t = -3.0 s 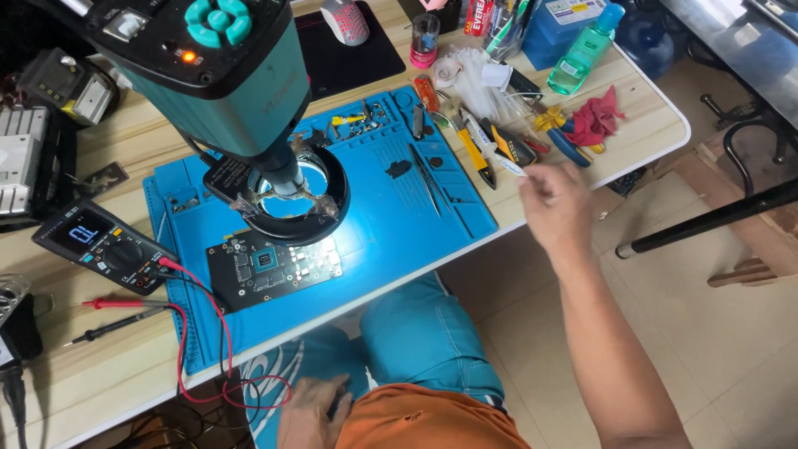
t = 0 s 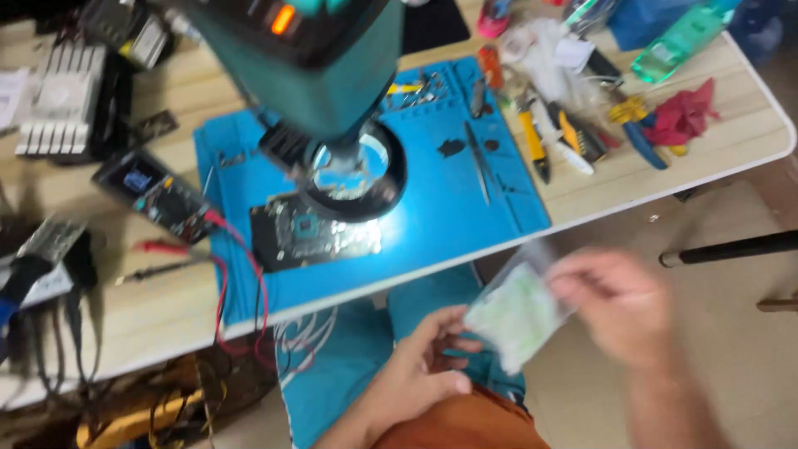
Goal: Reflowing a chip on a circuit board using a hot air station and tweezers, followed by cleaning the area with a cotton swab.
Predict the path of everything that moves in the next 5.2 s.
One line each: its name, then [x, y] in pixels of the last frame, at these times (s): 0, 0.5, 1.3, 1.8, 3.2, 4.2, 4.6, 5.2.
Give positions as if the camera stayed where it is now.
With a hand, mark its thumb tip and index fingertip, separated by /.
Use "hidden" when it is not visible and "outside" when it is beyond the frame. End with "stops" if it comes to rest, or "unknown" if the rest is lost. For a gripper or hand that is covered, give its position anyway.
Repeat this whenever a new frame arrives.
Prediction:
clear zip bag of cotton swabs: [516, 312] [419, 359] [411, 360] [414, 355] [431, 335] [616, 80] [603, 82] [603, 82]
white cotton swab: hidden hidden hidden hidden [462, 358] [589, 195] [639, 131] [526, 183]
left hand: [467, 382]/[460, 314] [421, 376]/[436, 375] [421, 371]/[423, 364] [428, 366]/[417, 357] [431, 367]/[423, 343] [436, 381]/[433, 366] [435, 386]/[434, 371] [425, 406]/[421, 391]
right hand: [566, 275]/[569, 263] [465, 360]/[453, 358] [457, 366]/[447, 370] [442, 383]/[444, 388] [475, 356]/[467, 359] [669, 88]/[663, 83] [653, 156]/[662, 149] [551, 181]/[545, 169]

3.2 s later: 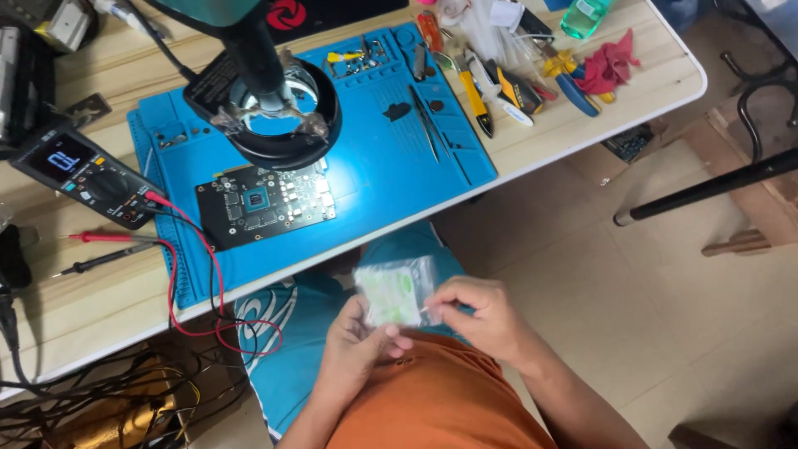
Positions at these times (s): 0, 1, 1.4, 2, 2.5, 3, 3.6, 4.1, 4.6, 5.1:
clear zip bag of cotton swabs: [395, 294] [548, 32] [537, 36] stops
white cotton swab: [425, 309] [531, 141] [572, 77] [472, 137] [478, 145] stops
green plastic bottle: [586, 14] [586, 14] [586, 14] [586, 14] [586, 14] outside [392, 334] [377, 353] [382, 345] [377, 348]
blue bottle cap: outside outside outside outside outside outside [409, 322] [400, 330] [395, 333] hidden
left hand: [397, 323]/[389, 304] [404, 337]/[400, 324] [402, 341]/[401, 328] [396, 363]/[392, 351] [390, 358]/[387, 347] [388, 353]/[388, 343] [405, 345]/[403, 316] [400, 359]/[399, 332] [395, 353]/[396, 330] [404, 348]/[397, 345]
right hand: [437, 304]/[428, 307] [593, 33]/[587, 28] [585, 99]/[592, 91] [494, 130]/[487, 120] outside outside [398, 341]/[391, 304] [388, 349]/[385, 338] [374, 361]/[393, 328] [376, 353]/[403, 328]

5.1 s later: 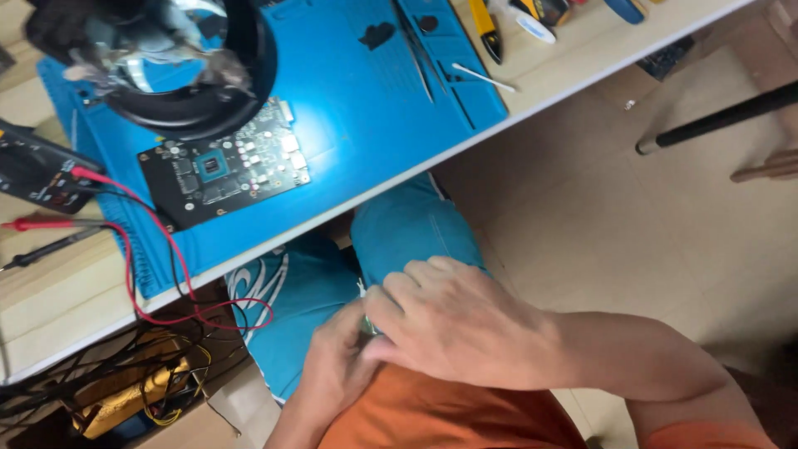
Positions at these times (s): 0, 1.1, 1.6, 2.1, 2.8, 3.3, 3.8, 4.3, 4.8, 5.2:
white cotton swab: [484, 77] [484, 77] [478, 74] [480, 76] [442, 188] [357, 299] [346, 286] [344, 287] [326, 250] [290, 130]
green plastic bottle: [370, 326] [371, 316] [371, 315] [365, 313] [332, 300] [319, 286] [322, 284] [316, 284] [284, 279] [265, 313]
left hand: [396, 335]/[390, 327] [396, 330]/[386, 298] [393, 330]/[383, 302] [385, 331]/[381, 302] [317, 323]/[314, 275] [288, 310]/[277, 268] [283, 299]/[281, 269] [277, 296]/[278, 269] [281, 295]/[255, 271] [278, 326]/[243, 299]
right hand: [362, 350]/[391, 320] [565, 54]/[573, 8] [484, 99]/[490, 73] [499, 84]/[503, 91] [455, 223]/[437, 206] [379, 305]/[362, 294] [337, 286]/[324, 292] [330, 282]/[331, 295] [349, 241]/[335, 247] [306, 120]/[303, 140]

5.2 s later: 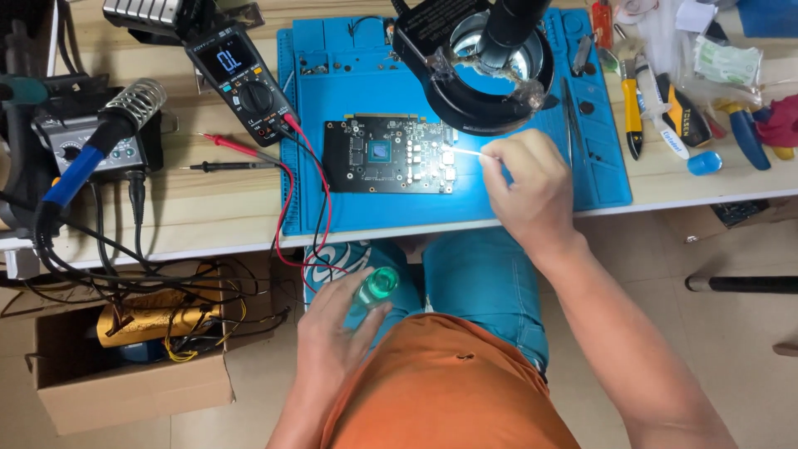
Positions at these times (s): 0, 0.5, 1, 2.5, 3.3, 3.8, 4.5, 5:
green plastic bottle: [374, 291] [370, 304] [395, 261] [402, 248] stops
left hand: [388, 305]/[371, 271] [385, 321]/[371, 285] [416, 274]/[410, 239] [424, 265]/[420, 243] stops
right hand: [498, 150]/[489, 163] [479, 145]/[482, 165] [480, 145]/[485, 163] [480, 140]/[481, 155] [477, 143]/[479, 159] [482, 149]/[481, 164] [473, 140]/[474, 156] [468, 146]/[473, 155]

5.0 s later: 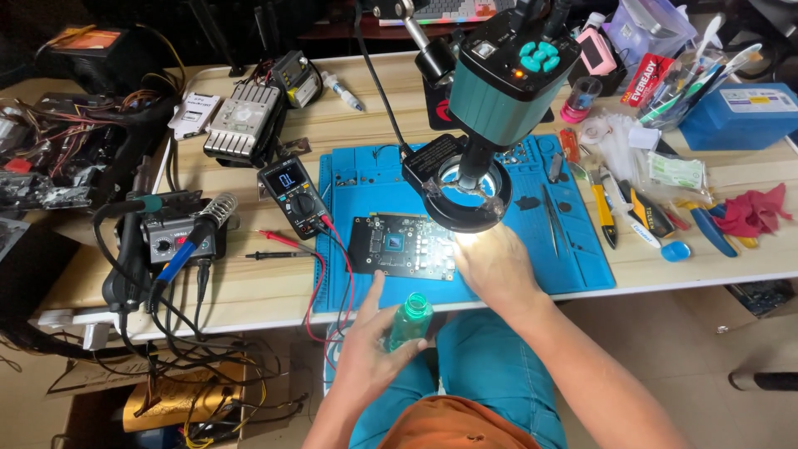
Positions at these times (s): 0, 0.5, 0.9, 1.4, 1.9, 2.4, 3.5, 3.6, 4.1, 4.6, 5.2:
white cotton swab: hidden hidden hidden hidden [471, 245] [482, 293] [545, 269] [569, 250] stops
green plastic bottle: [409, 324] [409, 325] [409, 325] [408, 326] [408, 326] [407, 328] [413, 340] [413, 343] [428, 355] [455, 377] [463, 402]
blue bottle cap: [676, 251] [676, 251] [676, 251] [676, 251] [676, 251] [676, 251] [676, 251] [676, 251] [673, 251] [661, 267] [483, 388]
left hand: [425, 340]/[423, 324] [425, 341]/[423, 325] [427, 340]/[423, 322] [426, 340]/[423, 325] [426, 342]/[423, 320] [424, 344]/[422, 321] [438, 352]/[430, 331] [439, 354]/[432, 334] [452, 371]/[444, 341] [473, 394]/[470, 365] [484, 417]/[486, 391]
right hand: [462, 241]/[466, 248] [464, 245]/[468, 251] [469, 244]/[469, 255] [470, 242]/[467, 251] [486, 246]/[482, 255] [504, 299]/[490, 292] [571, 277]/[571, 272] [587, 259]/[588, 256] [650, 252]/[674, 237] [650, 276]/[669, 270] [483, 400]/[475, 383]

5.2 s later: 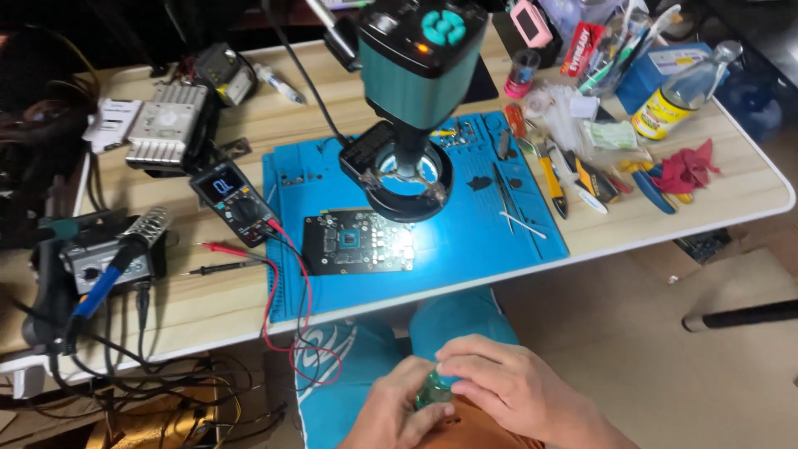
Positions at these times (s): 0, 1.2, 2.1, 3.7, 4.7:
green plastic bottle: [433, 390] [436, 387] [435, 387] [600, 278] hidden
blue bottle cap: [445, 377] [456, 378] [457, 377] [667, 272] hidden
left hand: [454, 402]/[455, 375] [453, 401]/[446, 391] [454, 399]/[453, 383] [381, 390]/[377, 374] [393, 379]/[393, 377]
right hand: [451, 386]/[441, 370] [448, 386]/[450, 364] [450, 395]/[448, 363] [618, 289]/[644, 277] unknown

